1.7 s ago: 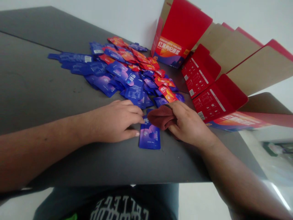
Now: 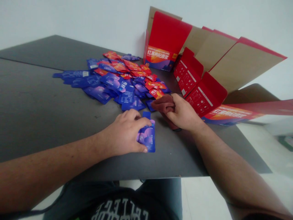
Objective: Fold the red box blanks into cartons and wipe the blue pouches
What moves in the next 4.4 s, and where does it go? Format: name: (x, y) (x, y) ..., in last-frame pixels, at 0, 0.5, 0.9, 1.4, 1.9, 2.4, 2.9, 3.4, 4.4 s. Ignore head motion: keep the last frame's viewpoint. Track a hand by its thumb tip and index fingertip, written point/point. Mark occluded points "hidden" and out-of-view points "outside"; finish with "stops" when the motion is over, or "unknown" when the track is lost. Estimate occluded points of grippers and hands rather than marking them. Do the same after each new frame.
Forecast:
maroon cleaning cloth: (165, 107) (173, 112) (166, 124) (165, 121) (168, 95) (151, 107) (139, 125) (147, 113) (148, 113)
blue pouch: (147, 134) (147, 135) (147, 135) (144, 127) (142, 119) (138, 122) (138, 112) (136, 118) (134, 115)
left hand: (144, 148)/(150, 124) (144, 139)/(151, 125) (145, 129)/(146, 115) (142, 114)/(137, 120) (139, 109)/(132, 114) (138, 109)/(131, 112) (140, 109)/(132, 111) (139, 105)/(130, 107) (137, 103)/(130, 106)
right hand: (165, 111)/(163, 103) (167, 110)/(162, 104) (160, 121)/(157, 120) (161, 116)/(159, 118) (166, 98)/(156, 88) (155, 110)/(150, 101) (147, 119)/(140, 112) (147, 117)/(141, 110) (149, 117)/(141, 110)

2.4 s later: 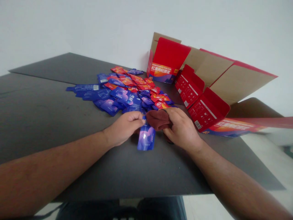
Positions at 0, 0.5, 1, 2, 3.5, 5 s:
maroon cleaning cloth: (158, 120) (148, 138) (155, 126) (156, 126) (152, 130) (153, 129)
blue pouch: (146, 134) (147, 125) (144, 130) (143, 128) (141, 134) (142, 135)
left hand: (147, 122)/(140, 125) (148, 122)/(140, 124) (147, 118)/(139, 120) (146, 116)/(138, 119) (147, 118)/(138, 123) (147, 119)/(138, 125)
right hand: (163, 123)/(158, 114) (156, 132)/(149, 125) (156, 130)/(150, 123) (157, 130)/(150, 123) (159, 129)/(152, 121) (160, 128)/(153, 120)

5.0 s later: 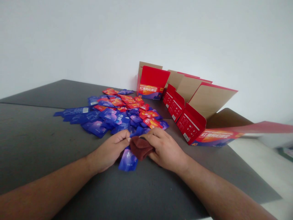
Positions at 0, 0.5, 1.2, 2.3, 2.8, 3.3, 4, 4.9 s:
maroon cleaning cloth: (141, 147) (144, 141) (148, 135) (130, 167) (139, 152) (136, 170) (129, 166) (138, 154)
blue pouch: (129, 155) (131, 154) (132, 154) (132, 142) (129, 143) (128, 145) (131, 144) (129, 147)
left hand: (133, 138)/(126, 144) (133, 138)/(126, 144) (133, 139)/(127, 145) (133, 137)/(125, 141) (131, 135)/(125, 138) (130, 134)/(125, 137) (132, 137)/(126, 142) (132, 137)/(125, 141)
right hand: (147, 145)/(140, 138) (149, 143)/(142, 136) (152, 139)/(147, 134) (138, 158)/(130, 151) (141, 155)/(133, 148) (141, 160)/(133, 155) (137, 158)/(129, 151) (143, 152)/(135, 145)

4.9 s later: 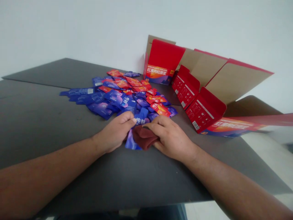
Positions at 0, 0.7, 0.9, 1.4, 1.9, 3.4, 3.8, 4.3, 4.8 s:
maroon cleaning cloth: (145, 137) (150, 128) (153, 124) (153, 124) (145, 138) (142, 139) (141, 140) (142, 139) (155, 121)
blue pouch: (136, 130) (137, 142) (138, 141) (137, 140) (135, 137) (137, 126) (137, 126) (133, 137) (139, 141)
left hand: (139, 120)/(131, 124) (142, 125)/(136, 131) (142, 125)/(136, 131) (142, 123)/(136, 129) (140, 122)/(133, 127) (139, 120)/(131, 124) (139, 121)/(132, 126) (139, 123)/(132, 126) (141, 126)/(134, 131)
right hand: (150, 136)/(142, 129) (157, 126)/(151, 119) (159, 126)/(152, 119) (156, 129)/(151, 123) (152, 134)/(145, 127) (144, 142)/(137, 133) (145, 140)/(139, 132) (151, 136)/(142, 129) (162, 124)/(155, 118)

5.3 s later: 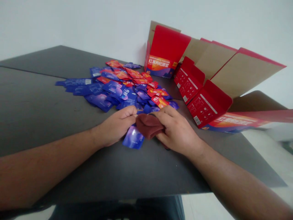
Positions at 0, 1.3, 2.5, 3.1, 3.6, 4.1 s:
maroon cleaning cloth: (149, 125) (147, 131) (157, 115) (144, 131) (142, 135) (135, 149)
blue pouch: (135, 133) (135, 120) (139, 133) (132, 129) (136, 122) (138, 121)
left hand: (141, 117)/(133, 121) (137, 111)/(130, 113) (141, 118)/(135, 123) (139, 115)/(131, 119) stops
right hand: (154, 126)/(149, 120) (151, 133)/(142, 126) (161, 120)/(155, 115) (152, 130)/(146, 121) (149, 135)/(139, 127) (143, 142)/(134, 136)

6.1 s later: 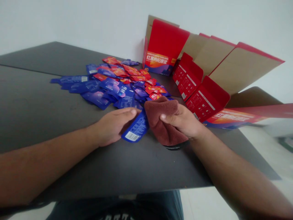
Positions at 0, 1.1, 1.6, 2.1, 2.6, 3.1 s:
maroon cleaning cloth: (164, 123) (154, 115) (153, 113) (150, 118) (154, 114) (153, 114)
blue pouch: (137, 126) (136, 129) (136, 132) (135, 135) (136, 133) (136, 132)
left hand: (140, 112)/(143, 115) (135, 117)/(130, 120) (136, 119)/(130, 121) (138, 121)/(131, 124) (138, 119)/(130, 122) (137, 119)/(130, 121)

